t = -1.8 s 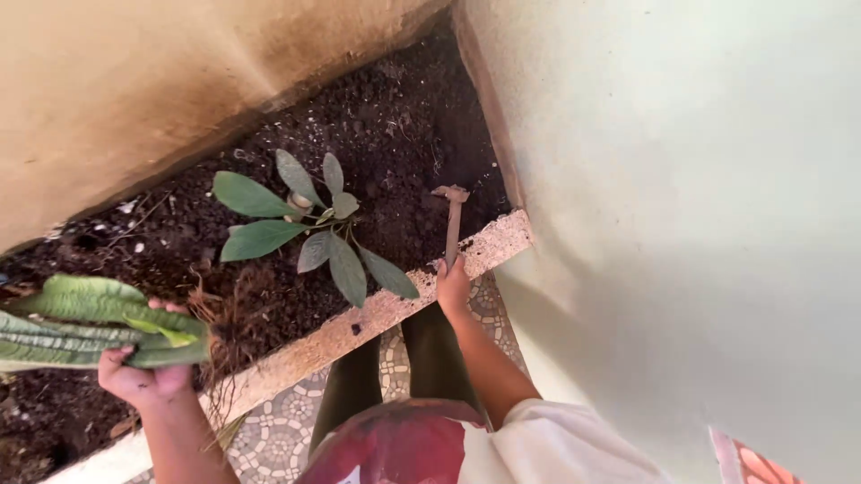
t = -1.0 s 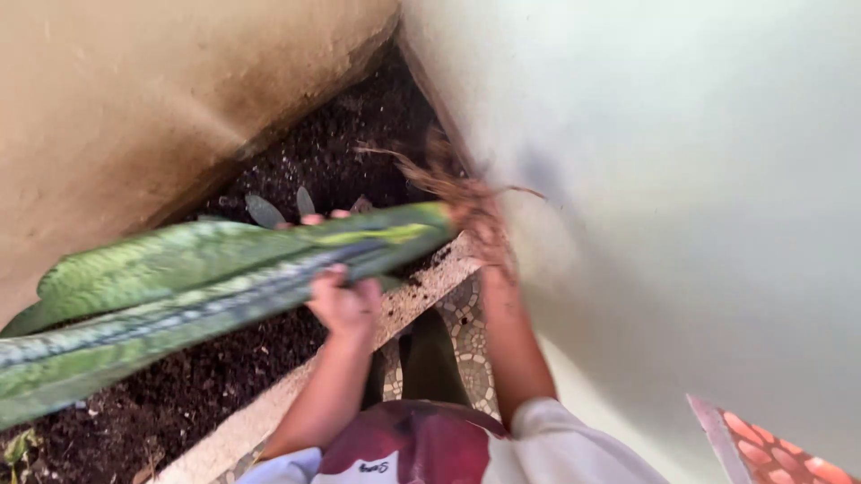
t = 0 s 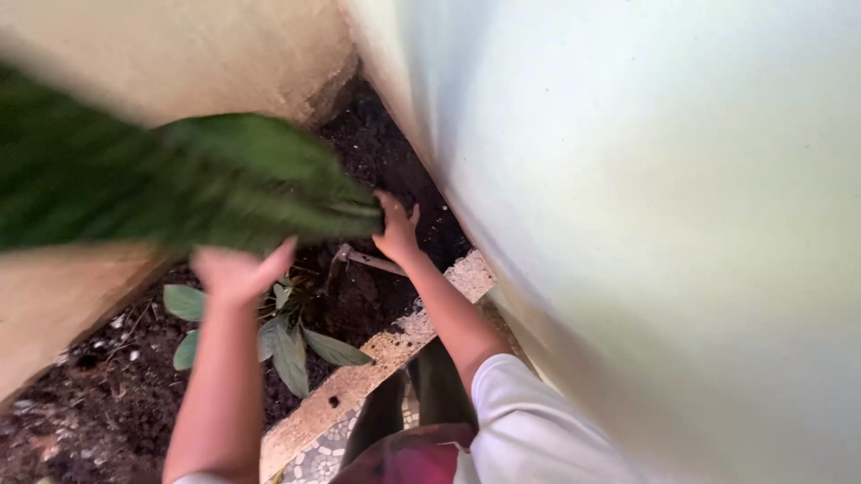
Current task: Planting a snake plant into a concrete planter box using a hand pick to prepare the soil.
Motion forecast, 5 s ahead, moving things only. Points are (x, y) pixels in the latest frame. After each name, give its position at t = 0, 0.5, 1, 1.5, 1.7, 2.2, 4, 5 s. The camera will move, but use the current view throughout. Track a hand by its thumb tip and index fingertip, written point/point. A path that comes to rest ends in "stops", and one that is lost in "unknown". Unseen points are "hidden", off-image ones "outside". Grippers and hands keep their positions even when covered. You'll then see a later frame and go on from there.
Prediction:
snake plant: (215, 186) (273, 83) (217, 111) (302, 126) (311, 144) (302, 112) hidden (270, 191)
hand pick with wooden handle: (371, 261) (371, 261) (371, 261) (371, 261) (371, 261) (371, 261) (373, 276) (405, 323)
left hand: (298, 240)/(238, 188) (371, 175)/(351, 142) (319, 179)/(275, 148) (325, 199)/(316, 151) (315, 166)/(231, 105) (286, 149)/(216, 94) unknown
right hand: (372, 236)/(378, 194) (364, 184)/(377, 141) (378, 211)/(371, 182) (355, 191)/(366, 125) (357, 169)/(393, 154) (355, 134)/(363, 113) (382, 307)/(392, 293) (390, 351)/(400, 345)

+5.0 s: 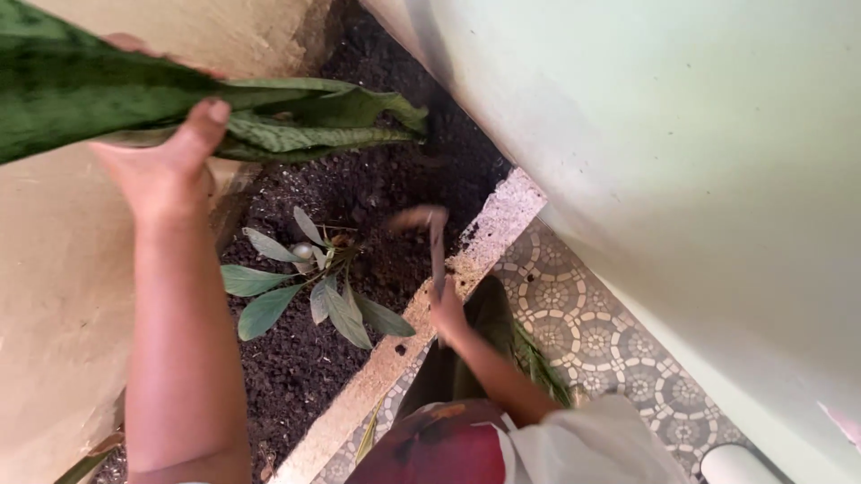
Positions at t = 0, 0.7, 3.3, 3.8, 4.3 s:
snake plant: (222, 114) (217, 120) hidden (256, 75) (212, 84)
hand pick with wooden handle: (437, 253) (454, 204) (406, 162) (353, 225) (388, 160)
left hand: (214, 104)/(135, 59) (198, 113)/(130, 72) unknown
right hand: (430, 285)/(440, 277) (438, 226)/(451, 226) (422, 159)/(432, 152) (386, 235)/(388, 221) (426, 168)/(426, 159)

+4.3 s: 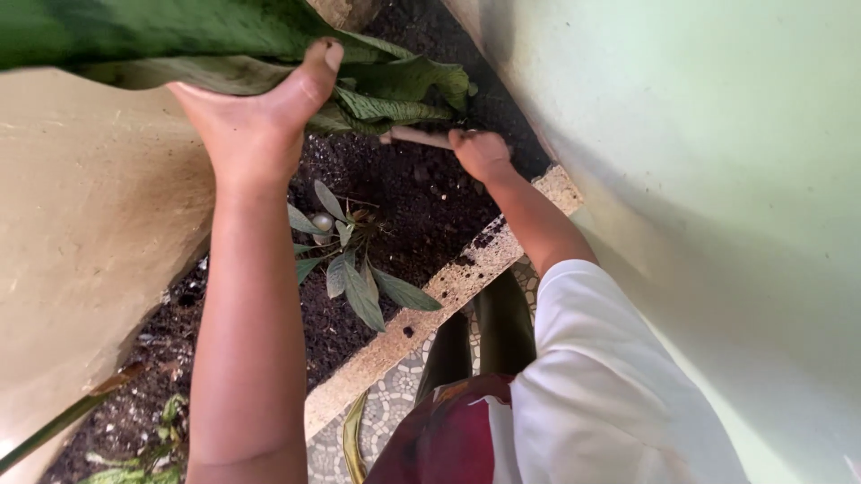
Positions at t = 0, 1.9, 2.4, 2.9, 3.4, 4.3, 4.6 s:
snake plant: (276, 47) hidden hidden hidden (457, 121) (495, 86) (493, 83)
hand pick with wooden handle: (424, 137) (488, 186) (476, 210) (491, 190) (313, 159) (348, 157) (351, 134)
right hand: (461, 150)/(463, 141) (477, 216)/(479, 223) (458, 219)/(452, 235) (479, 219)/(484, 226) (339, 179)/(352, 166) (377, 171)/(385, 155) (380, 121)/(379, 115)

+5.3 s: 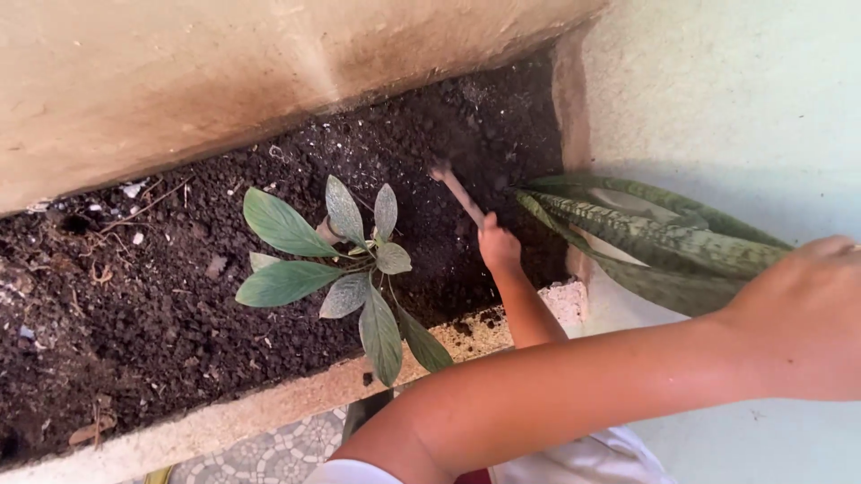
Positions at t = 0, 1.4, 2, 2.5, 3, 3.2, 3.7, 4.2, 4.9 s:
snake plant: (679, 245) (683, 250) (685, 241) (692, 231) (676, 239) (674, 235) (685, 231) (728, 220) (572, 165)
hand pick with wooden handle: (464, 199) (487, 114) (486, 120) (486, 181) (372, 199) (404, 187) (472, 196) (441, 315) (408, 325)
left hand: outside/(853, 335) outside outside outside outside outside/(859, 300) outside (846, 340)/(783, 250) (461, 149)/(457, 132)
right hand: (479, 230)/(494, 215) (476, 149)/(490, 156) (480, 150)/(497, 157) (484, 213)/(501, 214) (397, 208)/(411, 200) (423, 203)/(440, 202) (492, 221)/(507, 221) (457, 336)/(467, 330) (529, 214)/(546, 211)

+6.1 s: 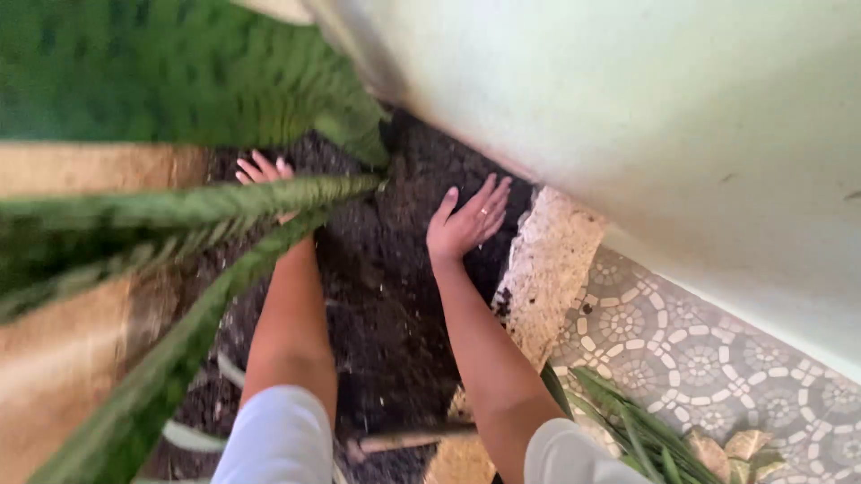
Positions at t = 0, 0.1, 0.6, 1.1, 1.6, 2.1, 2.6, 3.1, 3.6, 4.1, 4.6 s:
left hand: (290, 136)/(264, 112) (288, 120)/(262, 95) (296, 119)/(280, 98) (313, 106)/(307, 87) (327, 181)/(315, 148) (340, 168)/(337, 144) (334, 187)/(319, 161) (389, 224)/(344, 215) (391, 220)/(343, 208) (354, 283)/(314, 268) (389, 323)/(383, 300)
right hand: (456, 181)/(498, 171) (443, 180)/(482, 166) (400, 167)/(414, 134) (388, 145)/(389, 115) (378, 160)/(382, 124) (380, 156)/(377, 135) (381, 165)/(377, 130) (409, 195)/(431, 157) (403, 191)/(426, 151) (424, 249)/(471, 208) (401, 314)/(418, 296)

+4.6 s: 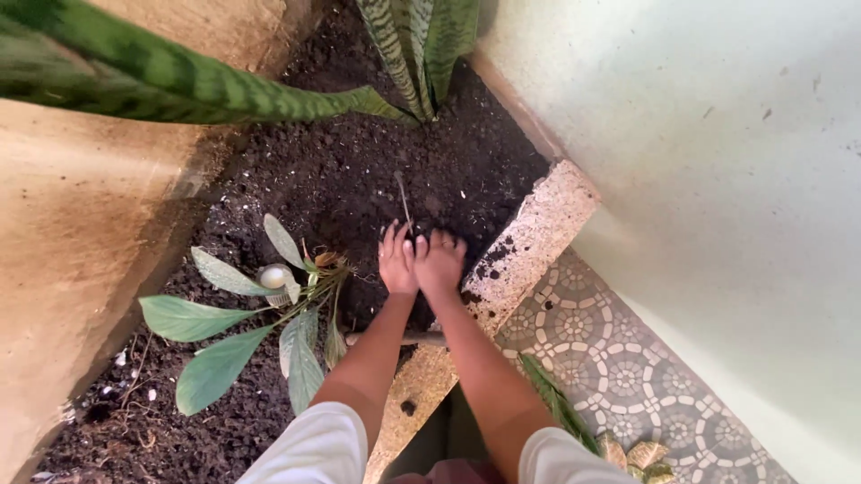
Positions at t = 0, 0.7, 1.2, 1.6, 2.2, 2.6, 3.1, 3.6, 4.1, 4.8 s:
left hand: (409, 240)/(407, 222) (342, 49)/(363, 34) (424, 81)/(430, 66) (417, 76)/(414, 51) (383, 89)/(381, 80) (404, 109)/(397, 96) (439, 129)/(393, 90) (442, 118)/(380, 118) (438, 118)/(381, 106) (442, 163)/(388, 124)
right hand: (419, 237)/(435, 229) (472, 91)/(467, 79) (447, 112)/(457, 66) (457, 101)/(467, 74) (440, 88)/(451, 55) (448, 93)/(455, 58) (489, 196)/(489, 174) (483, 218)/(486, 186) (479, 216)/(486, 184) (477, 211)/(488, 184)

